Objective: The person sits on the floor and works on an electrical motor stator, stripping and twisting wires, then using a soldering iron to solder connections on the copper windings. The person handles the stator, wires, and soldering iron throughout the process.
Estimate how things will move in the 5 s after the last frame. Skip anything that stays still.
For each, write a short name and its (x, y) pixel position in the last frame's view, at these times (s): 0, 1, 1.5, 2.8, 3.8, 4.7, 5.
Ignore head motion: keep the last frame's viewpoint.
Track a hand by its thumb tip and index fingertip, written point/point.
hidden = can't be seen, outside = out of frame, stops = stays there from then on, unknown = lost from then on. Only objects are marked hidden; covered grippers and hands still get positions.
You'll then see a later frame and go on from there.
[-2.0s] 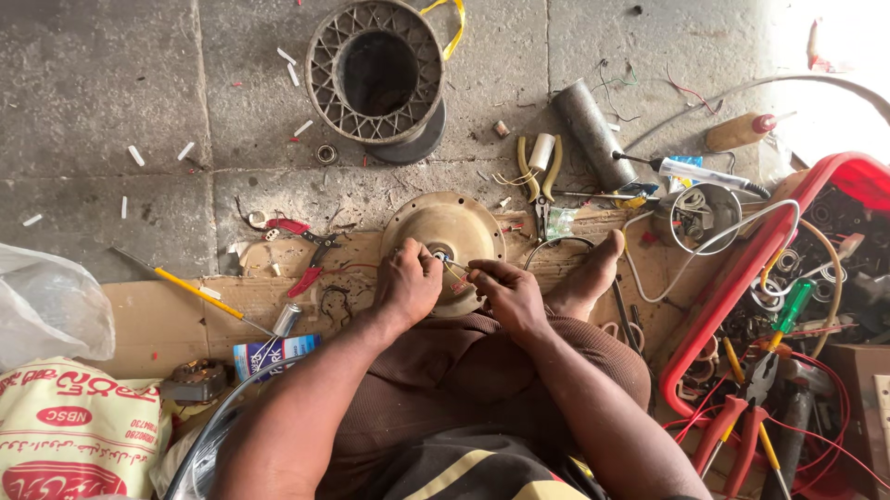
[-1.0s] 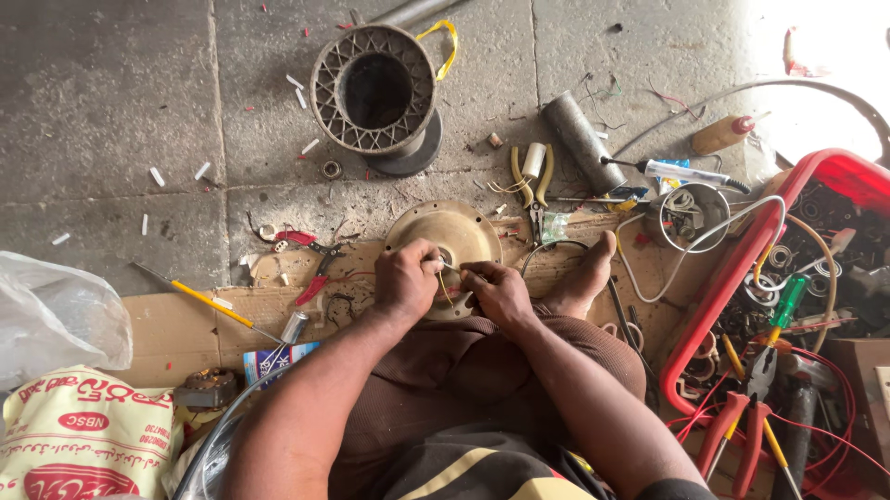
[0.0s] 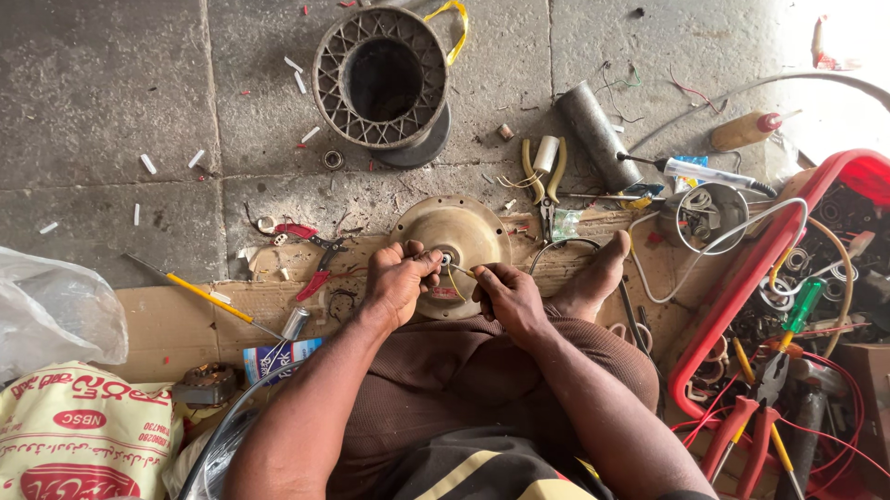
thin yellow lead wire: (458, 274) (545, 331) hidden hidden (532, 368) (540, 368) (542, 368)
left hand: (448, 241)/(432, 238) (520, 294)/(501, 293) (545, 281)/(532, 286) (513, 320)/(512, 316) (534, 334)/(527, 334) (546, 341)/(542, 340) (548, 343)/(542, 343)
right hand: (470, 256)/(461, 267) (583, 298)/(610, 261) (569, 290)/(572, 280) (519, 302)/(518, 292) (527, 350)/(525, 344) (533, 347)/(536, 341) (541, 355)/(544, 354)

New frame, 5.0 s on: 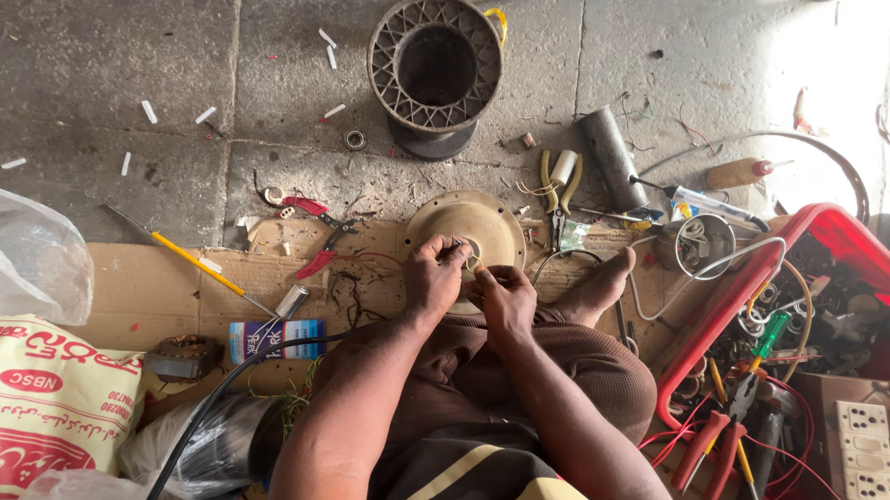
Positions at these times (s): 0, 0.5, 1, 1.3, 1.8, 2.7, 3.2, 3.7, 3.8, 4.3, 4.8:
round beige fan motor housing: (464, 246) (464, 246) (464, 246) (464, 246) (464, 246) (474, 259) (474, 262) (492, 252) (496, 249) (496, 248) (488, 240)
left hand: (480, 223)/(474, 227) (485, 229)/(478, 234) (484, 229)/(483, 231) (477, 233)/(490, 232) (480, 225)/(488, 226) (499, 252)/(492, 233) (490, 257)/(486, 252) (492, 251)/(481, 239) (494, 252)/(484, 242) (526, 263)/(491, 218) (512, 232)/(499, 224)
right hand: (471, 245)/(475, 250) (474, 259)/(466, 249) (467, 251)/(470, 246) (474, 254)/(478, 249) (481, 244)/(475, 234) (475, 243)/(472, 239) (553, 242)/(544, 230) (522, 267)/(511, 253) (527, 255)/(523, 250) (499, 287)/(522, 259) (523, 256)/(522, 236)

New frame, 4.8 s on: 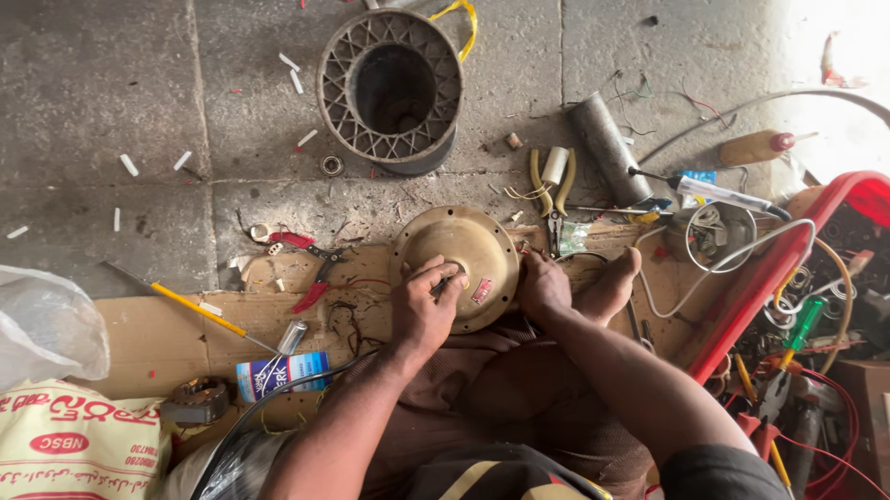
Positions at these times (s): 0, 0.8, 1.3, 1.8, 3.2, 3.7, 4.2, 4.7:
round beige fan motor housing: (455, 267) (448, 262) (433, 262) (429, 261) (433, 263) (440, 270) (447, 269) (454, 262)
small yellow screwdriver: hidden (495, 235) (466, 244) (463, 244) hidden hidden (496, 302) hidden
left hand: (483, 252)/(470, 242) (463, 265)/(464, 270) (456, 256)/(454, 265) (451, 252)/(448, 262) (453, 256)/(452, 264) (458, 265)/(456, 269) (463, 267)/(458, 276) (502, 248)/(510, 231)
right hand: (510, 264)/(508, 241) (498, 204)/(501, 198) (462, 202)/(470, 189) (457, 201)/(465, 196) (436, 260)/(434, 252) (436, 256)/(439, 253) (469, 248)/(472, 245) (484, 225)/(479, 218)

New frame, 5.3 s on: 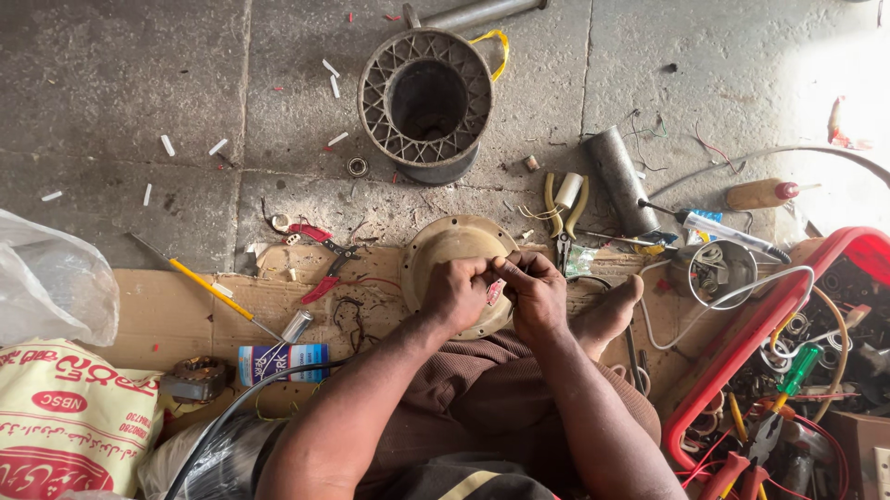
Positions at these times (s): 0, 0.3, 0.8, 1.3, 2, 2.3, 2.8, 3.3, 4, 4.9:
left hand: (496, 265)/(508, 264) (520, 261)/(510, 258) (501, 271)/(509, 269) (515, 253)/(507, 249) (487, 287)/(468, 250) (476, 282)/(467, 246) (501, 271)/(493, 258) (481, 258)/(474, 258) (473, 269)/(466, 278) (468, 281)/(465, 288)
right hand: (488, 243)/(496, 244) (529, 228)/(531, 224) (487, 249)/(496, 253) (468, 261)/(465, 246) (482, 264)/(481, 255) (475, 281)/(477, 273) (472, 274)/(471, 265) (476, 284)/(473, 270) (472, 285)/(470, 283) (462, 269)/(467, 251)

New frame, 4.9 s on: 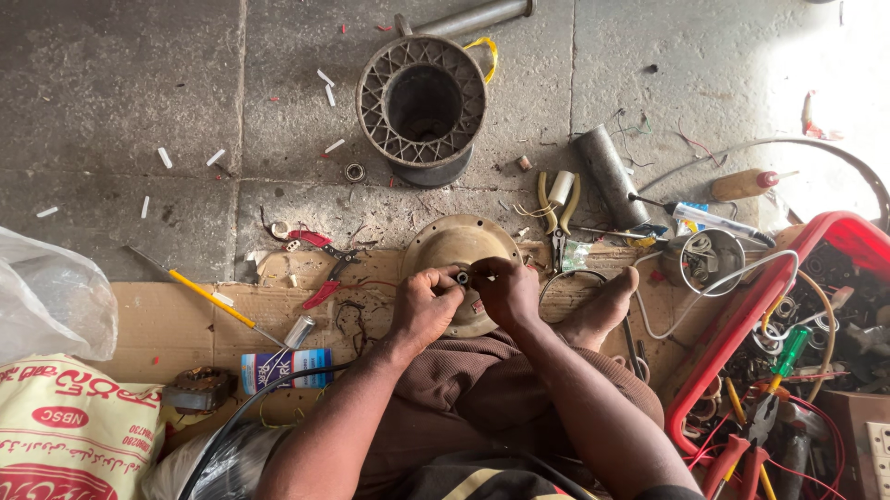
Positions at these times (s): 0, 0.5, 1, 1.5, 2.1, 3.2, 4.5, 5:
left hand: (470, 279)/(467, 286) (470, 276)/(468, 282) (487, 284)/(470, 272) (481, 246)/(463, 256) (487, 240)/(473, 248) (471, 226)/(459, 250) (470, 224)/(477, 240) (475, 220)/(483, 237)

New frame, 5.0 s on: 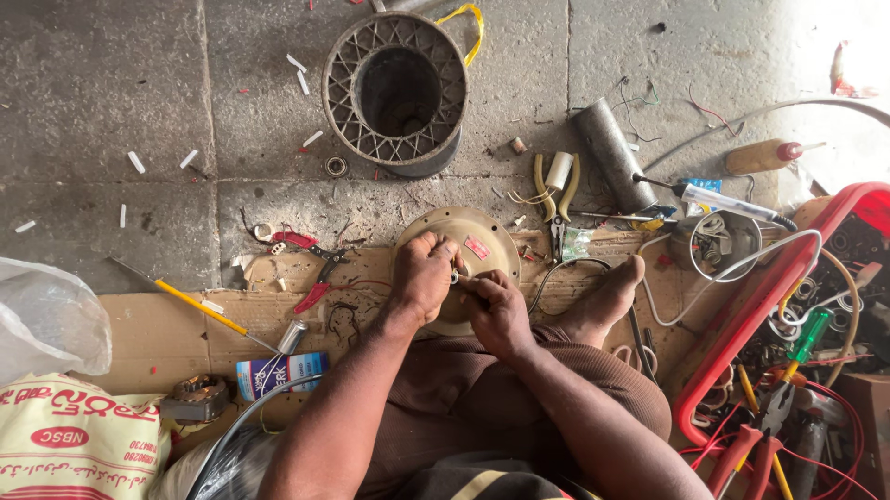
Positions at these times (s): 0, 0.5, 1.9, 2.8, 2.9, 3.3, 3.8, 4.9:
left hand: (464, 222)/(473, 240) (470, 211)/(478, 224) (461, 272)/(452, 271) (461, 269)/(448, 270) (459, 270)/(449, 269) (469, 276)/(456, 272) (450, 266)/(451, 247) (461, 263)/(465, 263)
right hand: (451, 284)/(443, 261) (441, 283)/(442, 260) (462, 266)/(454, 250) (451, 278)/(441, 270) (448, 276)/(436, 269) (442, 271)/(432, 259) (445, 270)/(444, 263) (454, 268)/(450, 267)

